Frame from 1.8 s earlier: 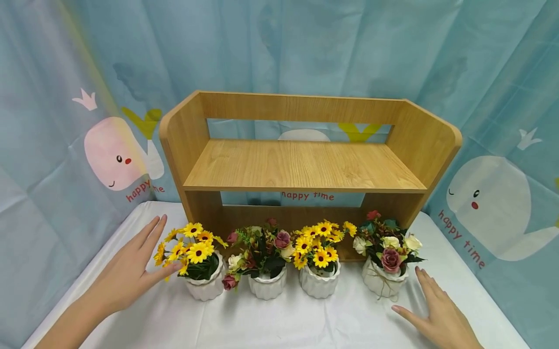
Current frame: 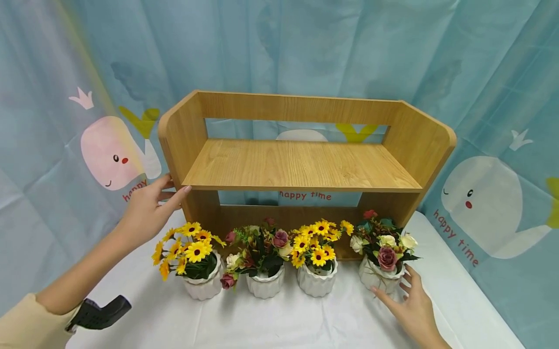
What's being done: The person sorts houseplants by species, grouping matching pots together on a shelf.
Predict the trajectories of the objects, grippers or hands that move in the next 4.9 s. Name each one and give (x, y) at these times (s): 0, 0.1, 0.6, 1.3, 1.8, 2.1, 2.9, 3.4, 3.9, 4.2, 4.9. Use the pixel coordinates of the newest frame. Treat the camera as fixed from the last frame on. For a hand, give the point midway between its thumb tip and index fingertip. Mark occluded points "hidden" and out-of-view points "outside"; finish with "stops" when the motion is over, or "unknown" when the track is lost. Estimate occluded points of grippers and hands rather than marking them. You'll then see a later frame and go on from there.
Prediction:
white pot of mixed roses with twine bow: (382, 261) (382, 261) (382, 261) (382, 261) (381, 260) (382, 260) (388, 261) (402, 256) (409, 245) (409, 235) (414, 211)
right hand: (387, 277) (387, 276) (388, 272) (385, 272) (386, 273) (387, 271) (391, 275) (406, 272) (416, 260) (418, 251) (426, 233)

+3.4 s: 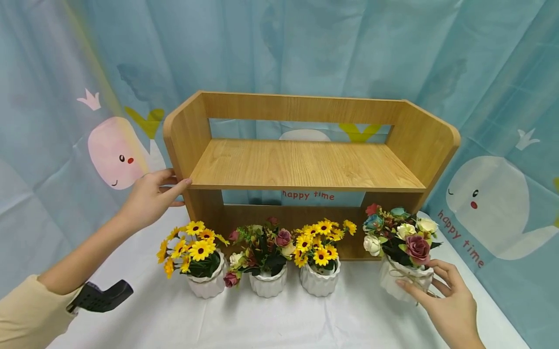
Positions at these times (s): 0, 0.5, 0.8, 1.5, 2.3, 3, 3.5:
white pot of mixed roses with twine bow: (405, 256) (412, 245) (413, 235) (417, 210) (400, 173) (363, 142) (336, 127)
right hand: (409, 272) (419, 260) (421, 251) (429, 233) (415, 191) (375, 154) (342, 139)

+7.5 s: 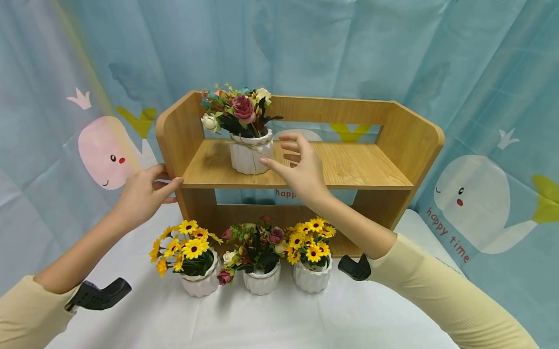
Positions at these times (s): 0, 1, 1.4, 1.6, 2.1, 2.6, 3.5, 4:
right hand: (264, 148) (252, 201) (246, 227) (244, 243) (244, 268) (249, 277) (253, 283) (255, 283)

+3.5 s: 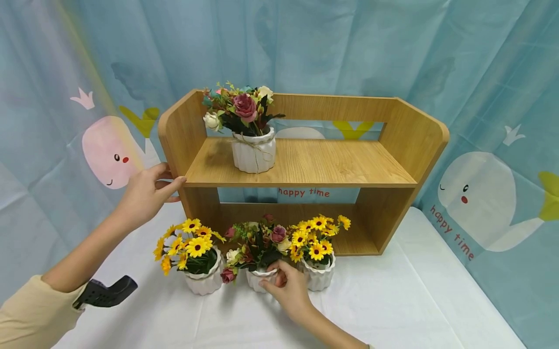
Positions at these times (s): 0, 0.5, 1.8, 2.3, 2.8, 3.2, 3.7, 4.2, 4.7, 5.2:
white pot of pink and cream roses: (261, 259) (261, 259) (258, 253) (260, 244) (272, 234) (276, 230) (289, 208) (305, 187) (321, 160) (338, 138)
right hand: (256, 281) (258, 281) (257, 275) (263, 268) (276, 258) (283, 254) (297, 238) (313, 217) (330, 188) (346, 161)

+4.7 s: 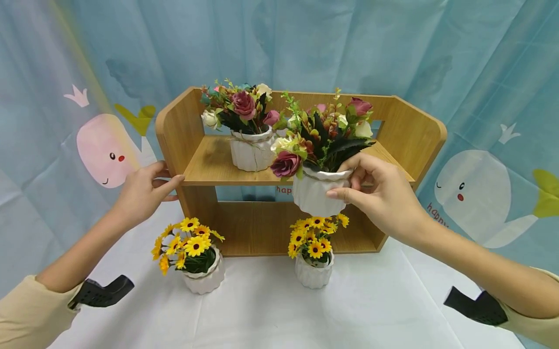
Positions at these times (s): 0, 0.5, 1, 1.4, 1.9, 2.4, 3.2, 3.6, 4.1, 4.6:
white pot of pink and cream roses: (321, 158) (338, 136) (343, 124) (344, 122) (343, 124) (347, 129) stops
right hand: (330, 186) (345, 159) (349, 146) (349, 141) (347, 141) (350, 146) (352, 144) (356, 151) (351, 169) (350, 188)

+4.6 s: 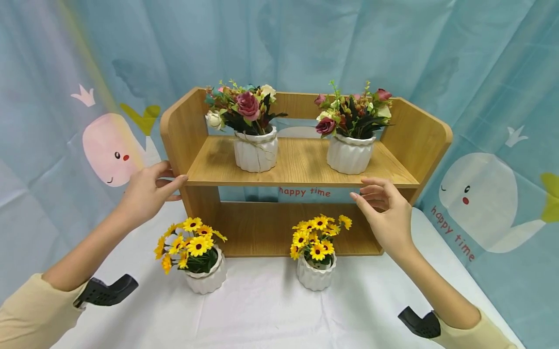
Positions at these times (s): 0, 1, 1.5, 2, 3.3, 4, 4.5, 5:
white pot of yellow sunflowers: (316, 255) (316, 255) (316, 255) (316, 255) (317, 254) (311, 246) (301, 239) (288, 229)
right hand: (354, 190) (332, 244) (323, 261) (319, 265) (315, 265) (309, 256) (301, 249) (286, 239)

